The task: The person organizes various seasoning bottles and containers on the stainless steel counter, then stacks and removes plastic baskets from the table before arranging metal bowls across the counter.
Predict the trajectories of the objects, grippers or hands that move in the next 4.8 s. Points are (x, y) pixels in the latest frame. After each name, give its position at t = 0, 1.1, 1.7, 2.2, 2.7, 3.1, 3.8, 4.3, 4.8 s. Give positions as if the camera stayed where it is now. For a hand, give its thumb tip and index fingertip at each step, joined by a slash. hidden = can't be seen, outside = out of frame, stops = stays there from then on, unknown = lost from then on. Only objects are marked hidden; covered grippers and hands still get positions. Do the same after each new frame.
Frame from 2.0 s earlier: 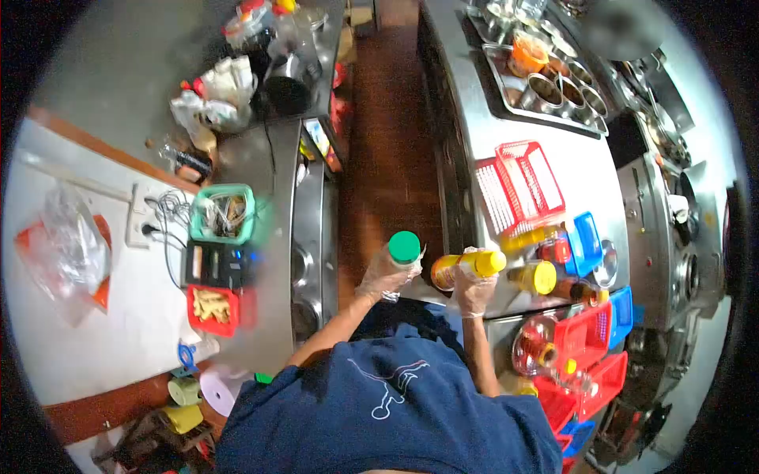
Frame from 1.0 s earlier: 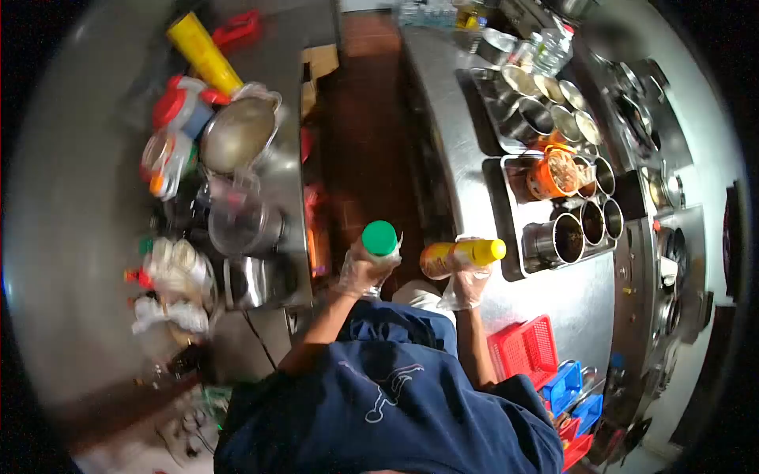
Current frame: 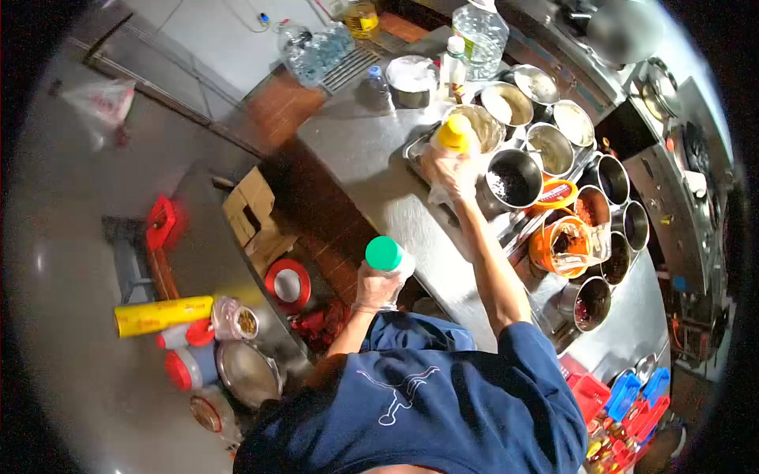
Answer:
green-lidded white shaker: (387, 257) (447, 175) stops
yellow-capped orange squeeze bottle: (453, 140) (433, 137) stops
left hand: (407, 267)/(398, 261) (450, 189)/(451, 162) (460, 193)/(450, 165) (486, 352)/(490, 344) outside outside outside outside outside
right hand: (444, 140)/(445, 131) (472, 235)/(486, 228) (452, 291)/(459, 289) (490, 432)/(493, 430) outside outside outside outside outside

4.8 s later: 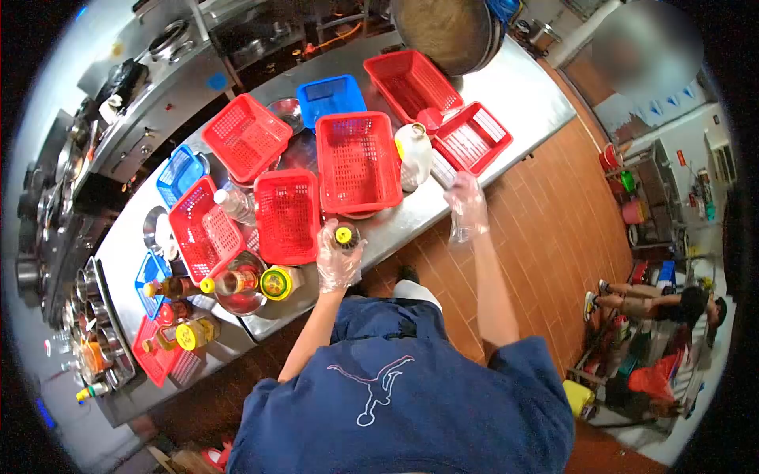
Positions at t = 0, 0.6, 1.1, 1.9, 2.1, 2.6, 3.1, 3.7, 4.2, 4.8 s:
small yellow-capped dark bottle: (345, 237) (382, 253) (366, 287) outside outside outside (166, 470) (140, 469) (122, 457) (102, 431)
red-lidded seasoning jar: (429, 120) (433, 125) (470, 163) (259, 448) (241, 463) (172, 462) (147, 439) (122, 440) (92, 396) (91, 386)
left hand: (362, 243)/(334, 222) (384, 258)/(351, 254) (377, 282)/(341, 287) (293, 446)/(283, 461) (277, 456)/(269, 468) (209, 472)/outside (177, 454)/(177, 463) (151, 459)/(147, 462) (133, 449)/(131, 452) (116, 425)/(111, 425)
right hand: (446, 195)/(456, 176) (419, 134)/(430, 111) (484, 201)/(484, 172) (279, 452)/(244, 437) (253, 464)/(226, 454) (185, 465)/(170, 463) (158, 447)/(147, 438) (129, 447)/(117, 434) (96, 402)/(87, 393) (94, 392)/(87, 384)

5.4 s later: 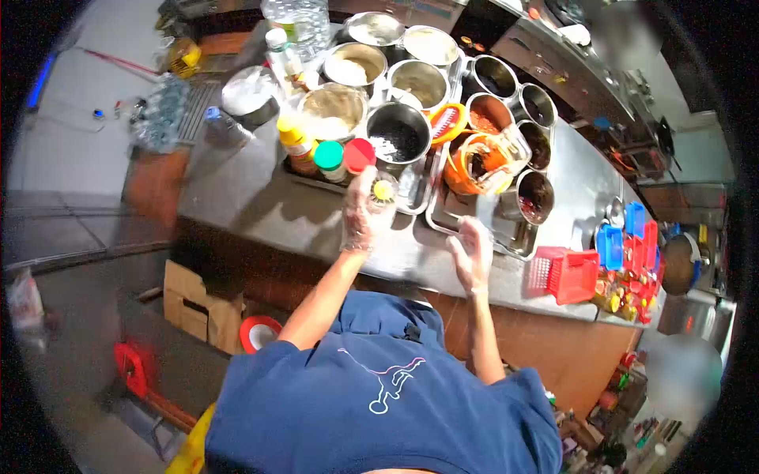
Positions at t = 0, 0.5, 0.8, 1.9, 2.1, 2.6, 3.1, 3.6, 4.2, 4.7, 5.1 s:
jar with yellow and green lid: (627, 315) (627, 315) (627, 315) (627, 315) (627, 315) (627, 315) (628, 313) (627, 313) (625, 316) (621, 334) (603, 346)
white plastic jug: (652, 311) (652, 311) (652, 311) (652, 311) (652, 311) (652, 311) (652, 311) (652, 311) (648, 311) (642, 340) (626, 334)
left hand: (397, 202)/(371, 172) (405, 192)/(384, 162) (413, 205)/(399, 181) (554, 400)/(550, 399) (575, 396)/(571, 394) (599, 367)/(595, 367) (628, 327)/(638, 312) (632, 320)/(638, 312) (629, 324)/(636, 313) (626, 341)/(631, 330) (612, 350)/(611, 347)
right hand: (447, 241)/(463, 221) (424, 305)/(434, 294) (452, 335)/(461, 326) (559, 420)/(561, 409) (575, 414)/(578, 404) (603, 389)/(605, 379) (633, 370)/(633, 362) (644, 329)/(643, 327) (645, 313)/(645, 313) (640, 343)/(641, 341) (624, 339)/(626, 333)

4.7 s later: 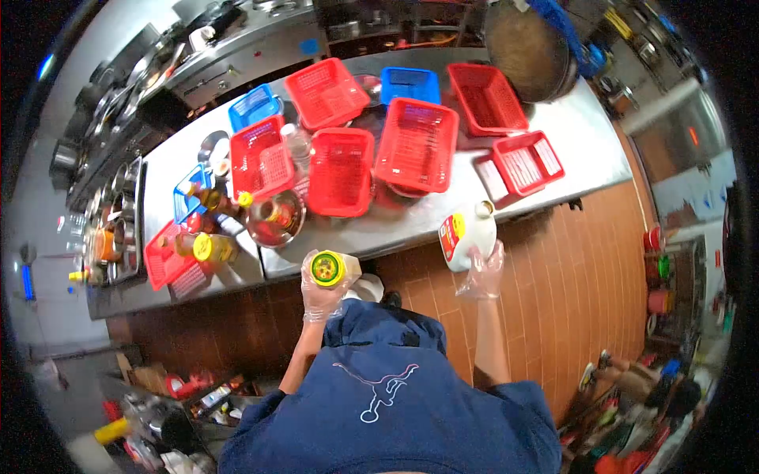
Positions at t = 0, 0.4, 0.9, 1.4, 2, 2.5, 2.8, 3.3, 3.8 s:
jar with yellow and green lid: (332, 270) (268, 315) (198, 372) (157, 366) (96, 326) (80, 281) (83, 274) (81, 277) (78, 277)
white plastic jug: (467, 237) (338, 264) (188, 325) (138, 325) (98, 290) (92, 274) (96, 272) (99, 271) (103, 270)
left hand: (347, 277)/(315, 255) (282, 315)/(249, 311) (206, 367)/(189, 374) (164, 362)/(153, 368) (103, 322)/(95, 326) (87, 279)/(78, 278) (91, 272)/(81, 271) stops
right hand: (471, 247)/(480, 240) (351, 276)/(356, 260) (194, 328)/(193, 318) (137, 323)/(135, 315) (100, 295)/(99, 288) (92, 284)/(93, 277) (97, 281)/(97, 275) (99, 278)/(99, 273) (102, 275)/(103, 270)

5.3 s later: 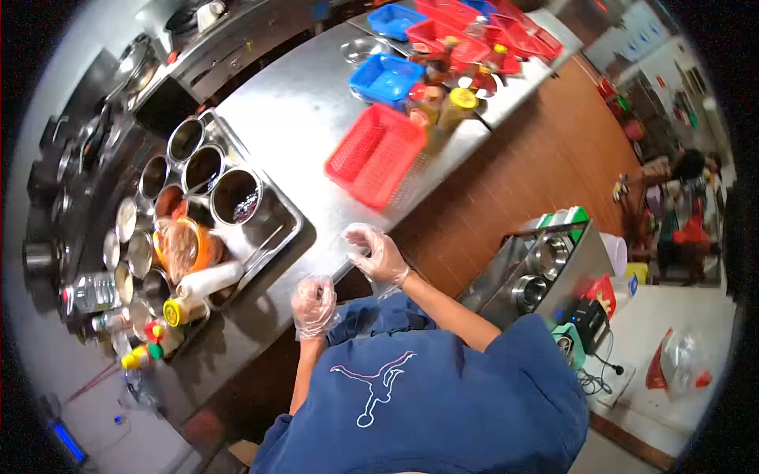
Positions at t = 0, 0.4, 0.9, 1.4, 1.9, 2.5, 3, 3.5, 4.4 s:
yellow-capped red-label bottle: hidden (489, 66) (489, 66) (489, 66) (489, 68) (482, 73) (511, 77) (536, 128) (500, 307)
clear white-capped bottle: hidden (475, 33) (475, 33) (475, 33) (475, 33) (480, 34) (484, 27) (524, 22) (441, 193)
left hand: (326, 282)/(322, 290) (462, 229)/(454, 233) (533, 169)/(527, 170) (510, 85)/(503, 70) (504, 71)/(487, 55) (493, 66)/(482, 60) (520, 70)/(514, 65) (545, 116)/(538, 123) (510, 293)/(496, 323)
right hand: (350, 255)/(350, 232) (506, 228)/(513, 216) (549, 199)/(553, 194) (558, 126)/(559, 125) (533, 88)/(532, 84) (478, 34)/(476, 16) (478, 20)/(476, 16) (530, 14)/(523, 7) (436, 169)/(411, 166)

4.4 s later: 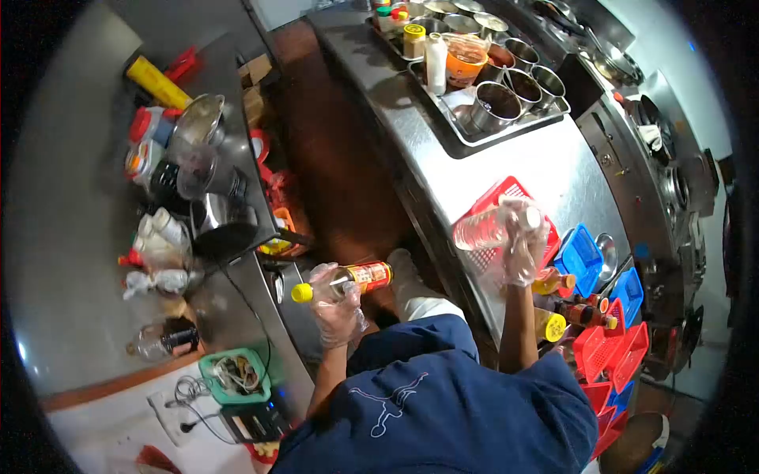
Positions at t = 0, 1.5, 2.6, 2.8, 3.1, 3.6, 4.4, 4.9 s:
yellow-capped red-label bottle: (344, 282) (446, 73) (465, 84) (467, 89) (467, 89) hidden hidden hidden
clear white-capped bottle: (492, 226) (473, 51) hidden hidden hidden hidden hidden hidden
yellow-lidded jar: (548, 326) (548, 326) (548, 326) (548, 326) (548, 326) (548, 326) (525, 363) (508, 354)
yellow oil bottle: (550, 283) (550, 283) (550, 283) (550, 283) (550, 283) (545, 287) (523, 321) (487, 293)
left hand: (359, 290)/(331, 266) (456, 75)/(459, 67) (468, 99)/(467, 84) (492, 150)/(498, 133) (535, 275)/(555, 253) (544, 301)/(563, 279) (517, 330)/(540, 322) (487, 311)/(504, 290)
right hand: (517, 220)/(520, 202) (480, 104)/(504, 108) (442, 252)/(457, 262) (442, 296)/(457, 308) (469, 328)/(483, 346) (535, 320)/(550, 355) (520, 353)/(534, 372) (496, 347)/(519, 356)

